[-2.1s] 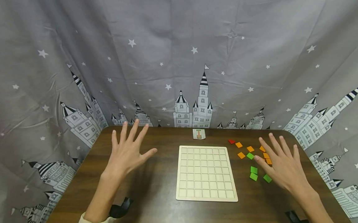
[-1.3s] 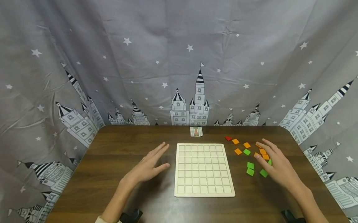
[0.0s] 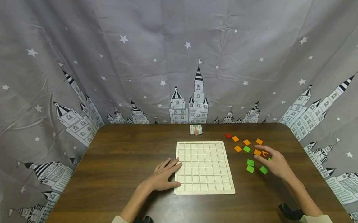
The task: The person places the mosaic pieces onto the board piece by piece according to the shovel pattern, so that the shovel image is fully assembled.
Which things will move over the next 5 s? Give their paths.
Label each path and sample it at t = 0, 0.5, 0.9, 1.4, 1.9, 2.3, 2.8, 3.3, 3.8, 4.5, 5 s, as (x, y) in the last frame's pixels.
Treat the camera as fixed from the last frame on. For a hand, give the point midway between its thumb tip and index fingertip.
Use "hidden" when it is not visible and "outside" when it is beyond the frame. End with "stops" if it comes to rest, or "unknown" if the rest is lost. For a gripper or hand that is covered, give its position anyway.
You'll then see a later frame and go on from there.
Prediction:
green square mosaic tile: (247, 149) (247, 149) (247, 149) (247, 149) (238, 144) (226, 141) (213, 141) (208, 144) stops
right hand: (248, 151) (244, 151) (241, 149) (240, 150) (232, 145) (220, 141) (207, 142) (202, 144) stops

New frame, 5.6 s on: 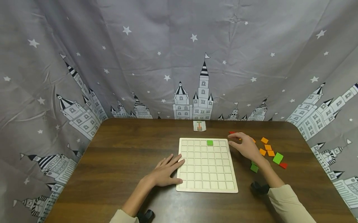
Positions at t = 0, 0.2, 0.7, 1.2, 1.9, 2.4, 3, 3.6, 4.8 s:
green square mosaic tile: (268, 170) (268, 170) (268, 170) (268, 170) (268, 170) (258, 160) (236, 145) (215, 139) (204, 142)
right hand: (222, 140) (232, 141) (251, 153) (257, 168) (260, 168) (250, 160) (228, 145) (208, 140) (197, 142)

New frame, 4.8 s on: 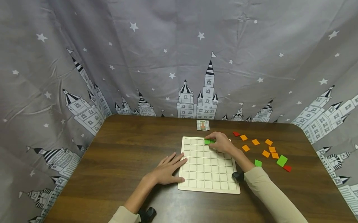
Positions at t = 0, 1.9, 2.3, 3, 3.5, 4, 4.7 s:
green square mosaic tile: (258, 163) (258, 163) (258, 163) (258, 162) (259, 161) (252, 155) (227, 144)
right hand: (200, 142) (236, 144) (249, 157) (251, 162) (251, 161) (244, 154) (221, 144)

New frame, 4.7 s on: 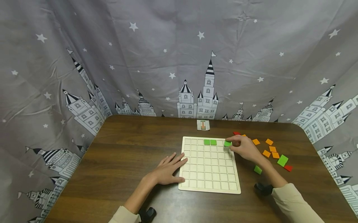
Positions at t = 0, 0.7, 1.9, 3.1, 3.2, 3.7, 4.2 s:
green square mosaic tile: (228, 144) (207, 141) (201, 141) stops
right hand: (221, 144) (200, 141) (194, 141) (195, 140) (198, 139) (219, 137) (239, 144)

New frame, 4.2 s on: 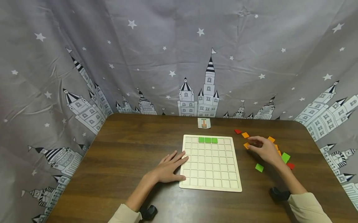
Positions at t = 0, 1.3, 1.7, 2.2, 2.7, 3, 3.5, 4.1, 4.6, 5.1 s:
orange square mosaic tile: (247, 146) (247, 145) (241, 144) (227, 143) (214, 144) (210, 145) stops
right hand: (240, 142) (239, 145) (234, 144) (219, 143) (208, 144) (204, 145) stops

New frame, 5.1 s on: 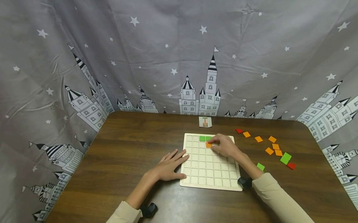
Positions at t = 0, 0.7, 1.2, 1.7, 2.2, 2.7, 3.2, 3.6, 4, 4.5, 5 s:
orange square mosaic tile: (247, 134) (247, 134) (247, 134) (246, 134) (246, 135) (243, 135) (228, 136) (219, 141) (212, 150) (211, 151) (209, 151)
right hand: (203, 145) (226, 136) (239, 134) (240, 135) (240, 136) (236, 135) (222, 137) (213, 141) (207, 149) (206, 151) (204, 150)

